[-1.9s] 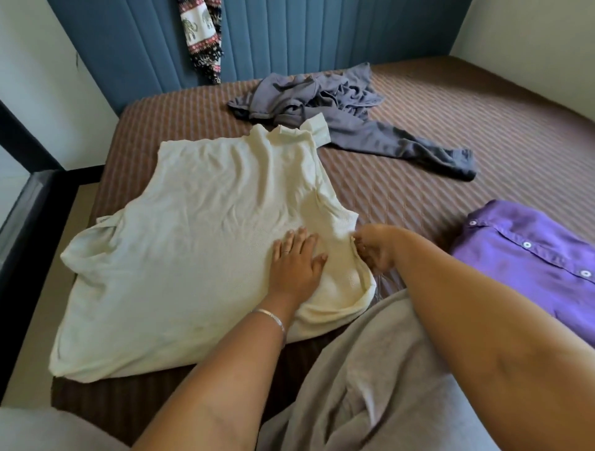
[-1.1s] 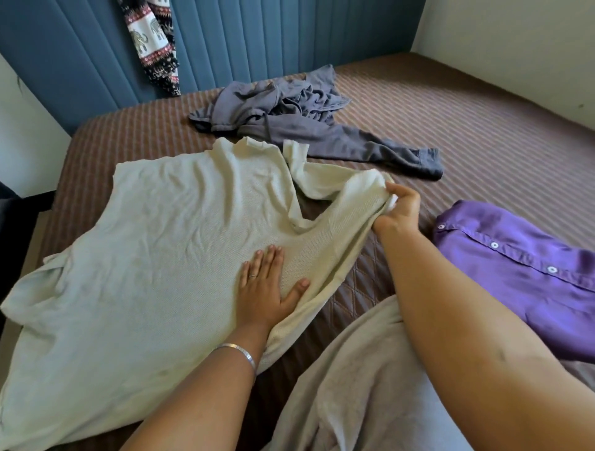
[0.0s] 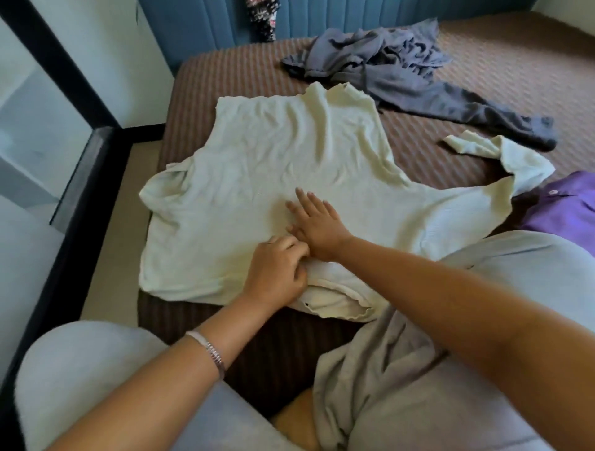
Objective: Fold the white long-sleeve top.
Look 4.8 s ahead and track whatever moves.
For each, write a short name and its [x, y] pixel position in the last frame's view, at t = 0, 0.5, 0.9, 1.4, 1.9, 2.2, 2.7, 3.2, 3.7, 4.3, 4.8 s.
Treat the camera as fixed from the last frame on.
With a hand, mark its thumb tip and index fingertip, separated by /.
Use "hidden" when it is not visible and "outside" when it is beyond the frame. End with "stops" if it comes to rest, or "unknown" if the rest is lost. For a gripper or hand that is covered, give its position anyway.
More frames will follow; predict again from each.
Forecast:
white long-sleeve top: [293, 191] [293, 205] [285, 206] [273, 201] [276, 203] [281, 204] [277, 201] [295, 206] [294, 184] [296, 167] [292, 146]
left hand: [302, 267]/[304, 260] [175, 229]/[165, 239] [180, 206]/[176, 213] [56, 189]/[45, 195] [18, 224]/outside [37, 230]/[30, 216] [215, 273]/[209, 259] [226, 324]/[244, 290] [167, 199]/[177, 207] [209, 196]/[210, 191] [192, 117]/[195, 112]
right hand: [290, 227]/[289, 200] [213, 286]/[202, 267] [202, 228]/[205, 204] [202, 228]/[204, 203] [200, 230]/[202, 204] [201, 230]/[209, 204] [265, 272]/[250, 239] [367, 312]/[365, 281] [402, 207]/[402, 203] [383, 156]/[384, 161] [386, 111]/[383, 112]

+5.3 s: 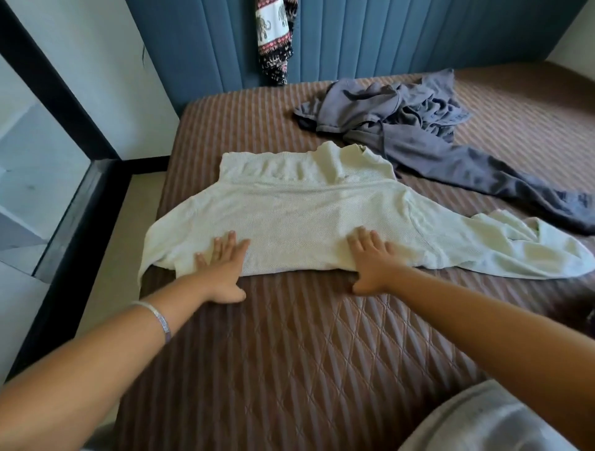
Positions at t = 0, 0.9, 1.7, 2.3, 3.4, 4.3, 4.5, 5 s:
white long-sleeve top: [307, 223] [303, 348] [312, 319] [308, 315] [311, 338] [310, 336] [309, 338] [285, 357]
left hand: [237, 293]/[245, 238] [215, 389]/[226, 346] [225, 249]/[192, 231] [222, 235]/[226, 225] [234, 333]/[221, 287] [141, 376]/[144, 390] [100, 368]/[105, 359] [183, 345]/[181, 294]
right hand: [354, 284]/[351, 233] [390, 367]/[395, 334] [383, 231]/[415, 222] [382, 224]/[379, 209] [375, 310]/[382, 267] [170, 339]/[190, 299] [170, 339]/[189, 300] [229, 286]/[211, 288]

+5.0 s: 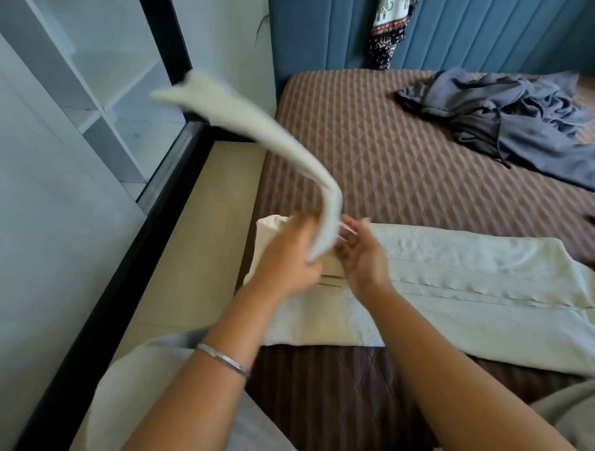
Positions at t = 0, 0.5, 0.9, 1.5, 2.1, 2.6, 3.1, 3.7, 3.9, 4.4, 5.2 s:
white long-sleeve top: [409, 288] [418, 287] [426, 291] [451, 292] [436, 288] [449, 291] [458, 294] [433, 285] [432, 286] [422, 282] [454, 284]
left hand: [318, 256]/[321, 213] [322, 266]/[326, 260] [357, 295]/[350, 288] [326, 276]/[316, 272] [332, 257]/[326, 232] [384, 317]/[350, 247] [436, 268]/[394, 207] [487, 253]/[482, 260] [495, 255]/[480, 243] [568, 296]/[531, 252] outside/[588, 276]
right hand: [358, 218]/[335, 220] [510, 239]/[475, 240] [562, 211]/[550, 208] outside/[578, 233] [577, 256]/[587, 261] outside [493, 264]/[479, 256] [506, 311]/[516, 312] [521, 328]/[504, 314] outside outside

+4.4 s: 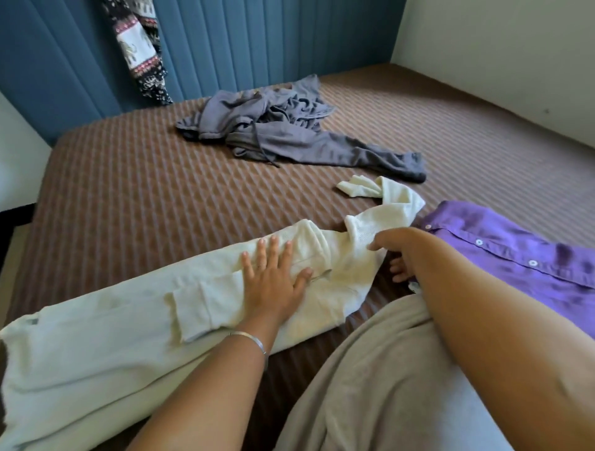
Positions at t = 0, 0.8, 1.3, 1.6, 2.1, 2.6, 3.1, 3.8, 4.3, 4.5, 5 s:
white long-sleeve top: [205, 312] [217, 304] [203, 315] [192, 321] [185, 326] [186, 328] [184, 326] [181, 331] [182, 332] [180, 333] [189, 327]
left hand: [308, 267]/[287, 239] [364, 273]/[330, 239] [123, 254]/[190, 258] [247, 293]/[228, 277] [89, 330]/[87, 304] outside outside outside outside outside [216, 318]/[203, 282]
right hand: [366, 251]/[389, 254] [402, 157]/[413, 169] [215, 342]/[205, 314] [229, 346]/[195, 312] [223, 320]/[243, 273] [221, 324]/[242, 275] [175, 332]/[183, 288] [289, 336]/[266, 269] [160, 336]/[169, 280] [159, 342]/[166, 305] [224, 299]/[239, 275]

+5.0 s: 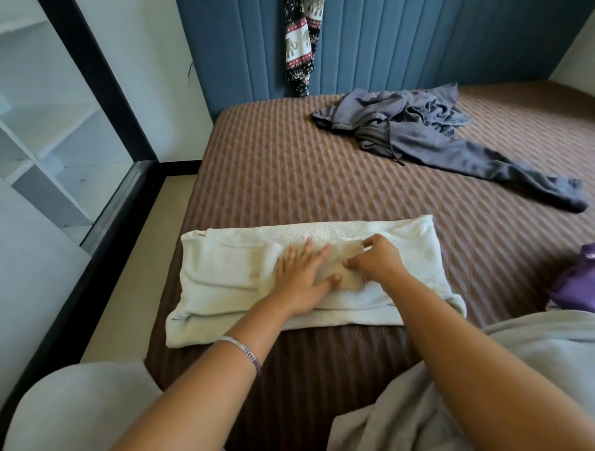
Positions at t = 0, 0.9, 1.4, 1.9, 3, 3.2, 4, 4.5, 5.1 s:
white long-sleeve top: [311, 277] [305, 276] [285, 273] [281, 274] [214, 277] [212, 275] [426, 177] outside outside
left hand: [339, 276]/[332, 243] [360, 239]/[360, 255] [341, 254]/[332, 250] [327, 274]/[334, 239] [194, 272]/[188, 280] [197, 268]/[198, 270] [394, 188]/[409, 174] outside outside
right hand: [345, 264]/[359, 248] [391, 253]/[403, 242] [332, 285]/[332, 267] [343, 253]/[355, 265] [227, 276]/[259, 267] [234, 271]/[241, 268] [459, 192]/[439, 173] outside outside

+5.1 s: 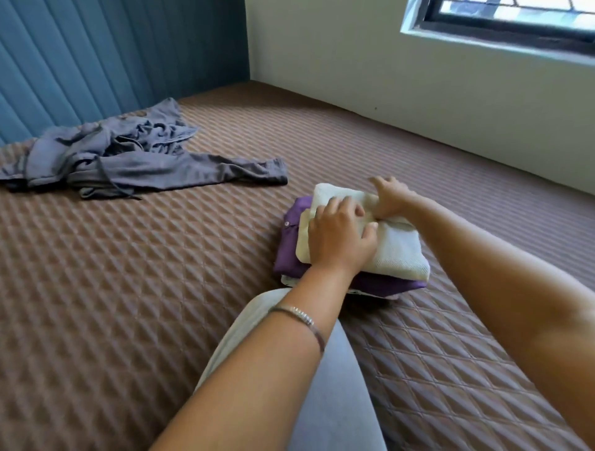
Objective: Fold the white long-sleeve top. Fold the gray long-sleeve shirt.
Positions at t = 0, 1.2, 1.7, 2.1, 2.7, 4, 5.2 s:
white long-sleeve top: [372, 232] [318, 248] [318, 248] [318, 248] [318, 248] hidden hidden
gray long-sleeve shirt: [116, 156] [116, 156] [116, 156] [106, 152] [77, 197] [33, 343] [32, 366]
left hand: [371, 220]/[359, 213] [179, 241]/[151, 227] [88, 284]/[46, 249] [84, 277]/[36, 242] [53, 286]/[34, 284] outside outside
right hand: [374, 212]/[368, 183] [252, 207]/[253, 172] [141, 199]/[144, 174] [119, 183]/[129, 139] [75, 290]/[71, 268] [59, 311]/[63, 306] [42, 407]/[26, 391]

